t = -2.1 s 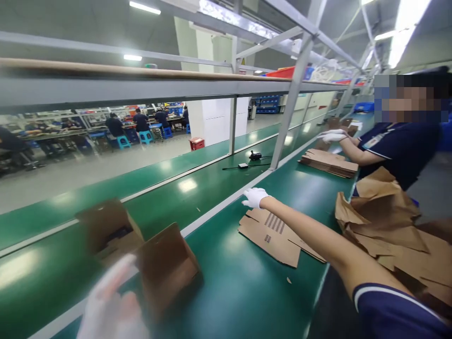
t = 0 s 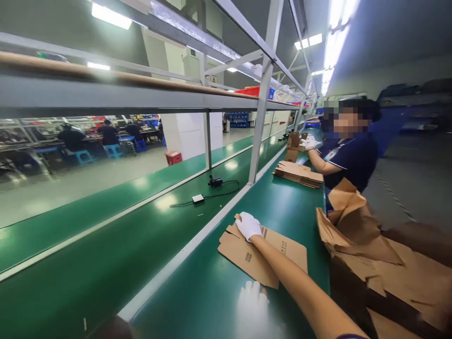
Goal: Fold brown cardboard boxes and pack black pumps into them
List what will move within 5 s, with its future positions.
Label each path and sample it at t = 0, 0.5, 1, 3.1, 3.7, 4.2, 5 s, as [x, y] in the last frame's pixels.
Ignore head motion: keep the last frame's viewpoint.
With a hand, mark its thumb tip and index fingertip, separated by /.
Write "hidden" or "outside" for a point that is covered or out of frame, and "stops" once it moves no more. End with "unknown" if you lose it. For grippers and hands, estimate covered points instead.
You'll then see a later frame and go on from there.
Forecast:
black pump with cable and adapter: [215, 182] [215, 182] [215, 182] [184, 212] hidden hidden hidden
left hand: [277, 326]/[266, 289] [278, 330]/[271, 297] unknown
right hand: [236, 217]/[240, 217] [237, 218]/[240, 218] [236, 218]/[240, 218] [184, 218]/[187, 208] [225, 319]/[206, 235] unknown

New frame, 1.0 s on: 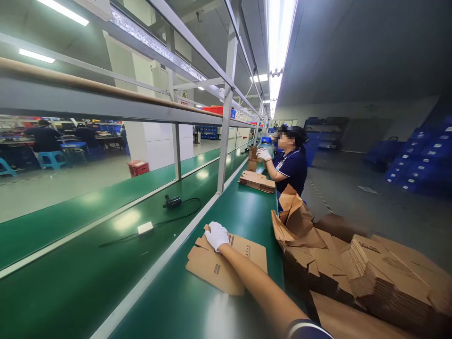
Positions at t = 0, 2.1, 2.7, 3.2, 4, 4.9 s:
black pump with cable and adapter: [172, 202] [145, 232] hidden hidden hidden hidden
right hand: [207, 229]/[211, 228] [150, 238]/[154, 225] outside/[167, 256] unknown

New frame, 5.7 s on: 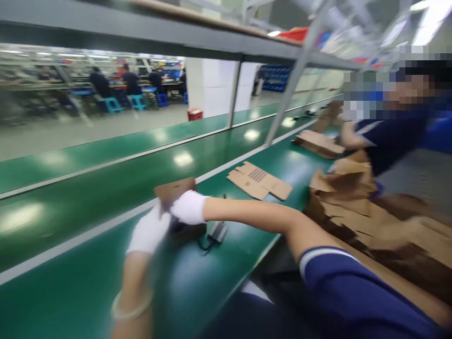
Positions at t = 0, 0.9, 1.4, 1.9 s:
black pump with cable and adapter: hidden [196, 223] [192, 220] [174, 219]
left hand: [163, 214]/[163, 209] [201, 227]/[195, 213] [196, 229]/[189, 214] [196, 240]/[192, 226]
right hand: [177, 225]/[180, 222] [248, 231]/[212, 240] [197, 198]/[195, 187] [183, 216]/[182, 214]

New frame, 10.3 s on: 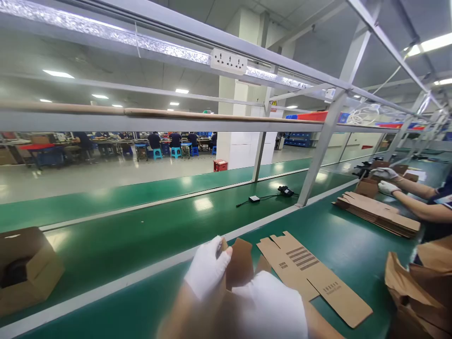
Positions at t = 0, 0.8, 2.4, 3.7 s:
brown cardboard box: [237, 278] [262, 273] [211, 250] [202, 251]
left hand: [228, 250]/[227, 248] [245, 303]/[244, 266] [187, 219]/[179, 209] [199, 234]/[202, 238]
right hand: [239, 320]/[245, 304] [276, 238]/[256, 235] [244, 264]/[228, 262] [219, 212]/[216, 213]

